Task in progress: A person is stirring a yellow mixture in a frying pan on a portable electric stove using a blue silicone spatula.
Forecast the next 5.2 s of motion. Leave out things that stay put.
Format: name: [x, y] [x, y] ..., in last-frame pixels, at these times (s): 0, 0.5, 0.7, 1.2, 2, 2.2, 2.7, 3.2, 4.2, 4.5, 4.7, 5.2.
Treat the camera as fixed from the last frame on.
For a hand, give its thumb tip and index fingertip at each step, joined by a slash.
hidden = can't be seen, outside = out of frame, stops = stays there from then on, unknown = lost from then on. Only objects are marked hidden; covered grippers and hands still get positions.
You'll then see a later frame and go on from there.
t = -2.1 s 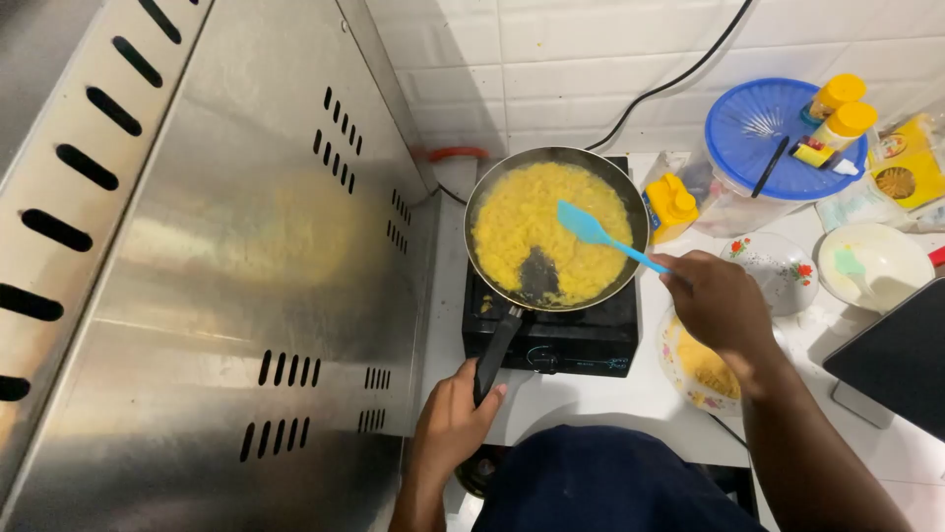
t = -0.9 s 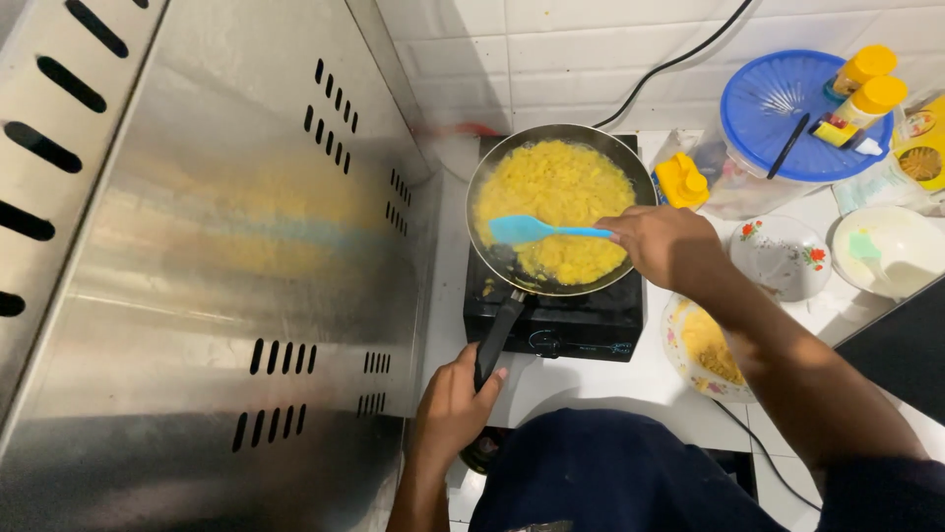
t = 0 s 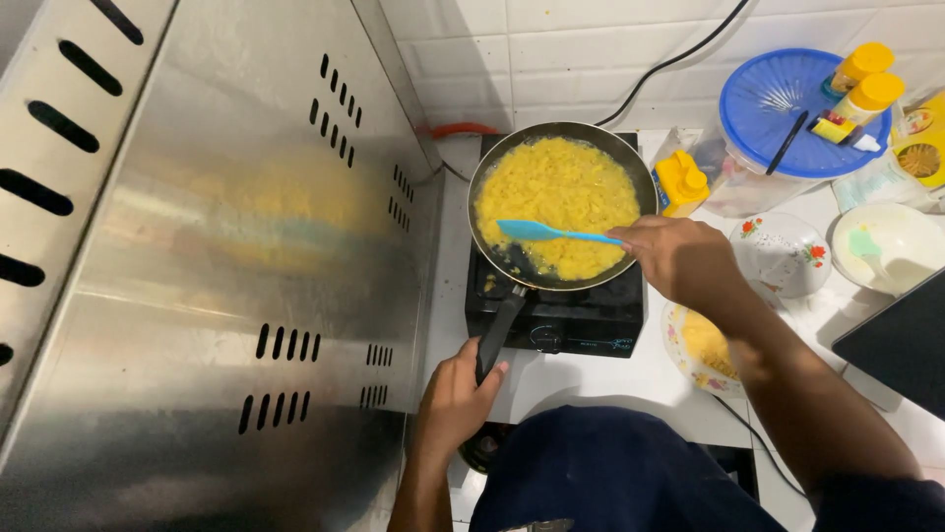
blue silicone spatula: [558, 233] [645, 265] [581, 257] [620, 257] [635, 235] [669, 247] [629, 203] [631, 186] [595, 256] [619, 191] [614, 209] [581, 255]
left hand: [504, 368]/[482, 343] [506, 368]/[493, 371] [504, 368]/[487, 351] [506, 368]/[492, 358] [506, 369]/[491, 362] [505, 367]/[494, 365] [502, 367]/[490, 362] [502, 365]/[492, 363] [508, 365]/[491, 360] [508, 366]/[491, 347] [507, 359]/[488, 336] [506, 357]/[498, 354]
right hand: [628, 243]/[610, 234] [706, 257]/[682, 260] [652, 251]/[629, 250] [677, 252]/[663, 248] [698, 234]/[679, 229] [733, 237]/[711, 234] [691, 197]/[671, 194] [684, 175]/[670, 175] [674, 272]/[641, 266] [675, 226]/[665, 212] [655, 238]/[648, 221] [647, 277]/[629, 261]

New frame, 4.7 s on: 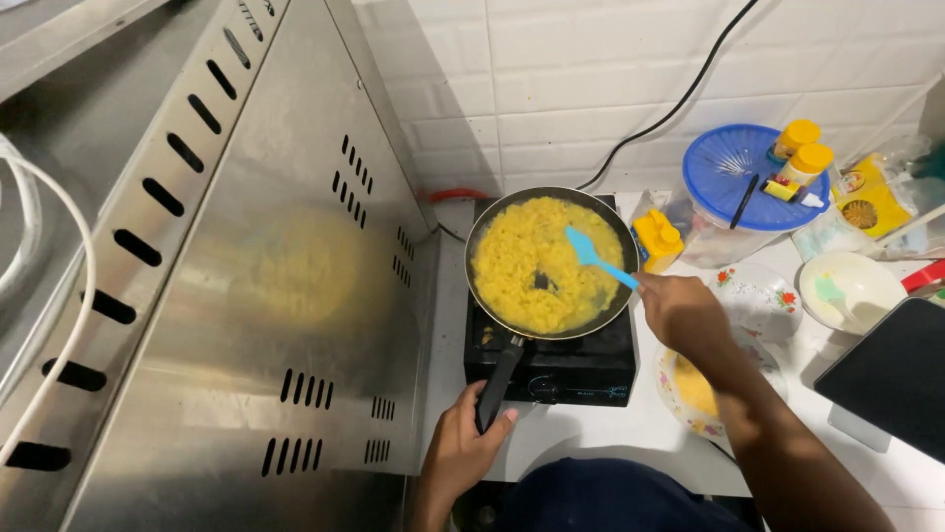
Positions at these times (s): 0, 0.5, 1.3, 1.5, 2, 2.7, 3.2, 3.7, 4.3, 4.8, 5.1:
blue silicone spatula: [602, 263] [575, 305] [590, 269] [582, 287] [532, 197] [621, 300] [623, 225] [523, 198] [548, 297] [644, 316] [597, 292]
left hand: [512, 407]/[491, 386] [511, 405]/[502, 404] [511, 409]/[496, 418] [508, 408]/[498, 409] [501, 416]/[483, 393] [505, 416]/[485, 397] [511, 417]/[484, 395] [510, 417]/[484, 402] [512, 416]/[485, 400] [532, 420]/[488, 395] [518, 419]/[495, 413]
right hand: [642, 288]/[634, 273] [638, 324]/[620, 310] [633, 297]/[625, 282] [638, 299]/[625, 294] [588, 183]/[558, 182] [658, 263]/[687, 275] [693, 198]/[684, 214] [549, 171]/[548, 191] [601, 272]/[609, 280] [716, 323]/[713, 314] [644, 287]/[642, 290]

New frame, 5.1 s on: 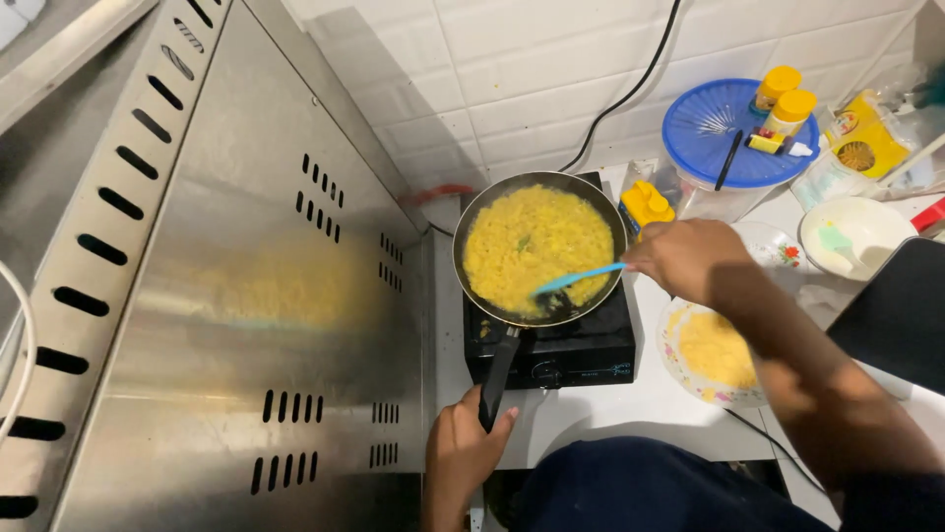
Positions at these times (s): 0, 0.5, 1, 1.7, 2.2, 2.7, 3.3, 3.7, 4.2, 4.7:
blue silicone spatula: [582, 275] [579, 243] [601, 251] [617, 260] [618, 240] [515, 241] [540, 239] [511, 223] [552, 279] [552, 271]
left hand: [514, 410]/[492, 406] [514, 405]/[494, 407] [508, 406]/[474, 377] [505, 399]/[471, 369] [505, 401]/[471, 372] [512, 411]/[493, 400] stops
right hand: [626, 264]/[627, 266] [630, 252]/[625, 254] [667, 268]/[650, 259] [665, 288]/[663, 258] [673, 268]/[659, 242] [575, 245]/[553, 240] [605, 228]/[579, 231] [584, 227]/[548, 215] [626, 267]/[594, 270] [611, 281]/[589, 269]

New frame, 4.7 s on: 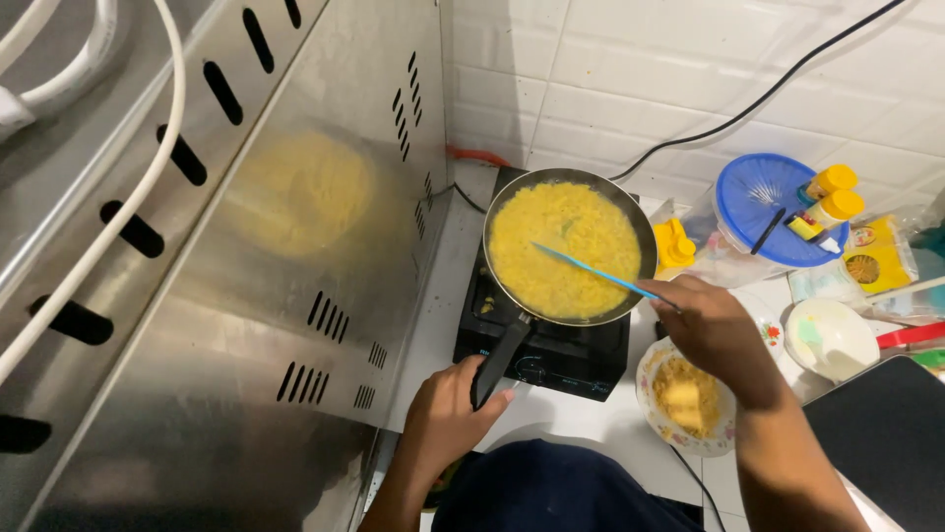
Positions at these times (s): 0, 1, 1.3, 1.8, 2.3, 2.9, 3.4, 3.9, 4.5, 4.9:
blue silicone spatula: [596, 272] [603, 249] [611, 243] [592, 285] [596, 298] [617, 273] [613, 264] [614, 255] [607, 233] [602, 274]
left hand: [509, 393]/[490, 383] [506, 393]/[491, 382] [506, 391]/[491, 379] [505, 390]/[490, 382] [506, 373]/[500, 384] [510, 373]/[501, 381] [513, 371]/[500, 380] [506, 374]/[499, 372] stops
right hand: [654, 301]/[635, 282] [659, 284]/[644, 269] [666, 277]/[656, 262] [652, 323]/[632, 299] [666, 340]/[645, 318] [671, 311]/[650, 294] [666, 308]/[650, 289] [672, 287]/[660, 274] [661, 250]/[644, 257] [651, 283]/[634, 283]

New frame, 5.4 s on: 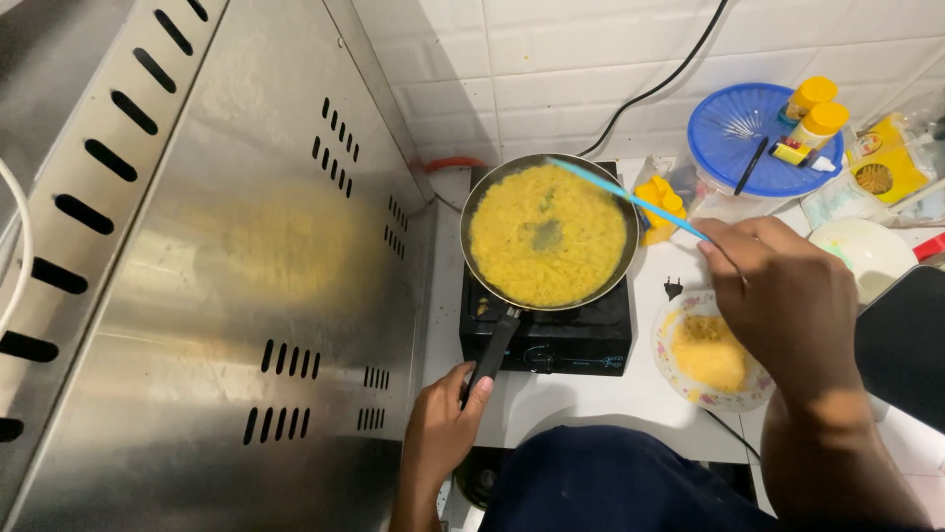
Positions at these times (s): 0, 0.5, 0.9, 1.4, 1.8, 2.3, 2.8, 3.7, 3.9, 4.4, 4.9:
blue silicone spatula: [632, 199] [615, 251] [641, 235] [647, 194] [590, 229] [577, 246] [592, 242] [578, 178] [544, 186] [611, 223] [598, 210]
left hand: [488, 377]/[482, 366] [495, 394]/[472, 366] [485, 384]/[462, 360] [500, 384]/[476, 362] [498, 389]/[479, 360] [500, 385]/[480, 362] [504, 392]/[484, 362] [500, 389]/[476, 361] stops
right hand: [716, 242]/[702, 226] [683, 309]/[661, 280] [705, 293]/[688, 259] [706, 223]/[685, 205] [647, 270]/[626, 247] [663, 276]/[624, 254] [650, 278]/[627, 263] [628, 191]/[615, 198] [599, 194]/[578, 186] [694, 231]/[663, 222] [632, 217]/[612, 208]

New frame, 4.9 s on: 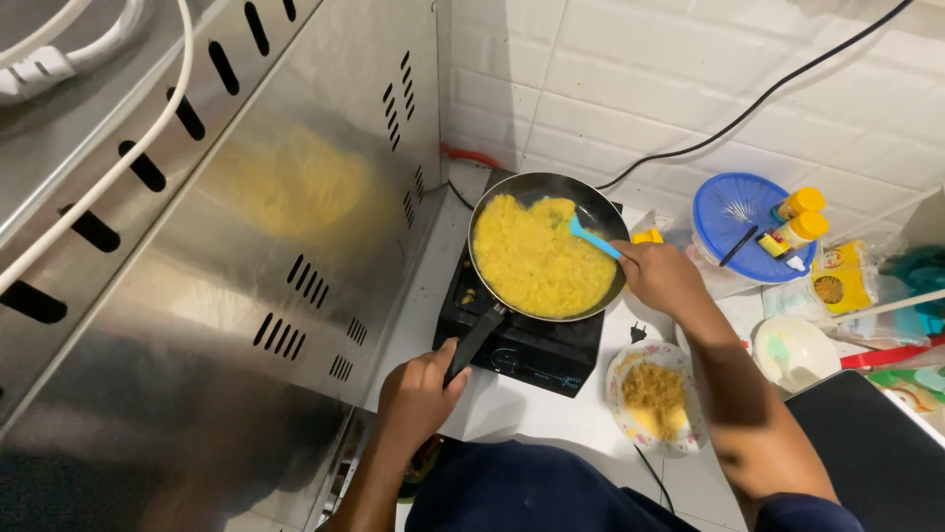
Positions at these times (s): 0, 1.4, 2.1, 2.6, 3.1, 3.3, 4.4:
blue silicone spatula: [596, 241] [627, 285] [622, 219] [582, 180] [472, 212] [477, 245] [613, 288]
right hand: [625, 256]/[609, 243] [671, 254]/[689, 267] [700, 223]/[665, 226] [631, 155]/[627, 175] [490, 185]/[504, 197] [499, 234]/[517, 238] [686, 266]/[672, 273]

